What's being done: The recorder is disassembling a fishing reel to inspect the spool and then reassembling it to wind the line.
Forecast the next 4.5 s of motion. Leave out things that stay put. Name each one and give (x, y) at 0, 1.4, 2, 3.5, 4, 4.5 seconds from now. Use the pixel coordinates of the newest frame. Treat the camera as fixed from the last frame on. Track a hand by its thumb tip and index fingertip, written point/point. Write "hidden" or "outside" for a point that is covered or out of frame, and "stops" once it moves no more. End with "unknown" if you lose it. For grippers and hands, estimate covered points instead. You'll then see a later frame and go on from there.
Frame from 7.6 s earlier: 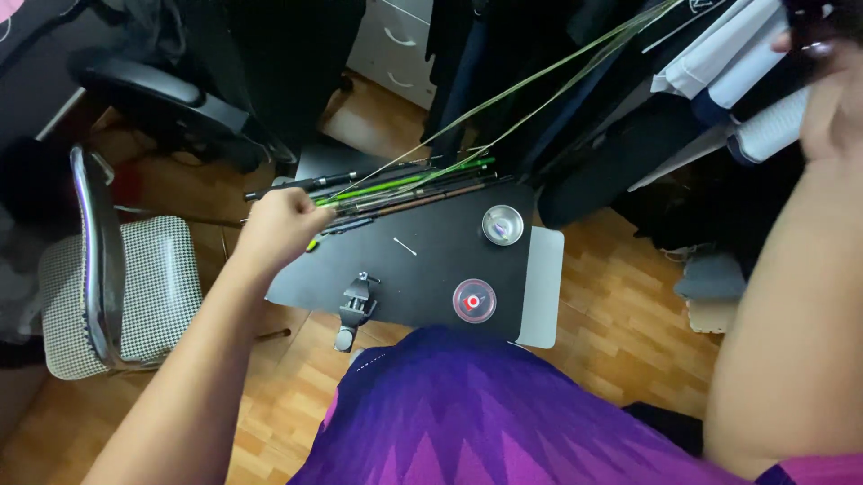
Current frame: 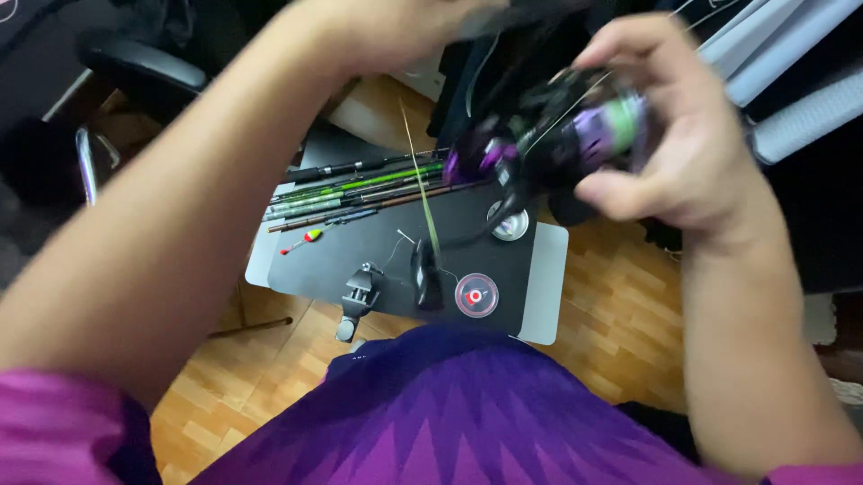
black and purple spinning reel: (550, 143) (783, 8) (703, 25) (621, 70) hidden hidden
green fishing line: (421, 182) (503, 187) (459, 76) (434, 118) (502, 95) (543, 114)
left hand: (487, 17)/(476, 26) (461, 116)/(446, 51) (330, 160)/(336, 156) (452, 39)/(443, 37) (395, 198)/(379, 194) (367, 164)/(358, 115)
right hand: (587, 184)/(599, 65) outside (747, 1)/(731, 16) (647, 124)/outside unknown

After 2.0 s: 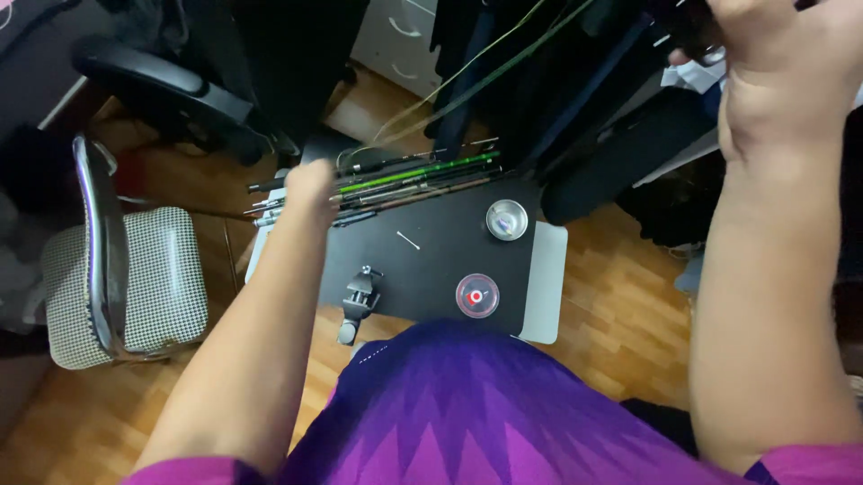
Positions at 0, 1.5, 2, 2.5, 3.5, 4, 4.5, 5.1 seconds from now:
black and purple spinning reel: (688, 27) (606, 73) hidden hidden (542, 116) (667, 16) outside outside
green fishing line: (452, 78) (426, 122) (494, 97) (535, 115) (518, 95) (508, 82) (476, 134) (483, 63)
left hand: (324, 163)/(330, 160) (441, 43)/(433, 41) (389, 201)/(373, 197) (361, 167)/(351, 118) unknown
right hand: (730, 4)/(715, 19) (632, 127)/outside unknown

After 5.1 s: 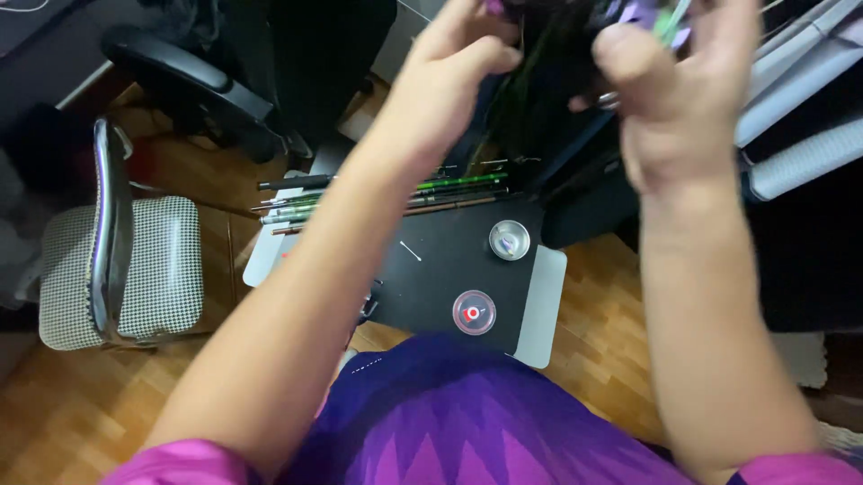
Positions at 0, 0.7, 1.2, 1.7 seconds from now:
black and purple spinning reel: (593, 30) (677, 36) hidden hidden
green fishing line: (519, 88) (519, 88) (492, 118) (481, 185)
left hand: (498, 50)/(500, 1) (455, 157)/(444, 166) (242, 272)/(224, 283) (219, 269)/(192, 265)
right hand: (620, 44)/outside (706, 4)/outside unknown

